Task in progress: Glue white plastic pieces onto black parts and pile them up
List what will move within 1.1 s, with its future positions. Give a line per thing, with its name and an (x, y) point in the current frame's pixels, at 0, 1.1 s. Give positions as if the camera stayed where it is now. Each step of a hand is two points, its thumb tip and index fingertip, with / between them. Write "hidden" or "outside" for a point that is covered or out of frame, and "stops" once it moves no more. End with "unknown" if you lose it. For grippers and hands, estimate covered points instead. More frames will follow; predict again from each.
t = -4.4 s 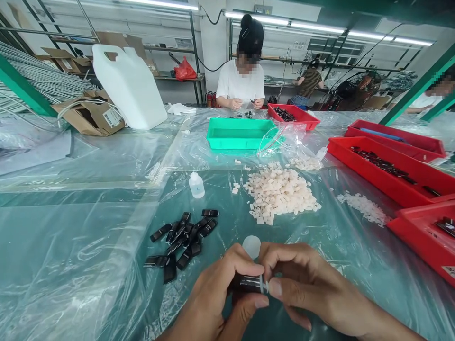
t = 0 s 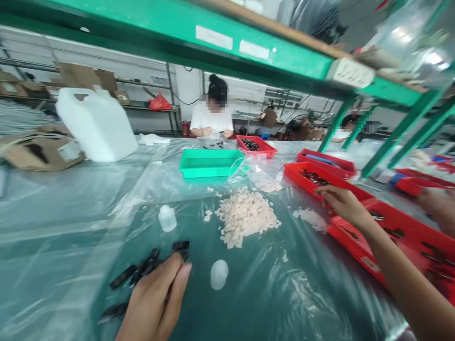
small translucent glue bottle: (219, 275) (236, 256)
left hand: (191, 270)/(191, 279) (205, 266)/(214, 255)
right hand: (315, 191)/(315, 193) (241, 265)/(234, 247)

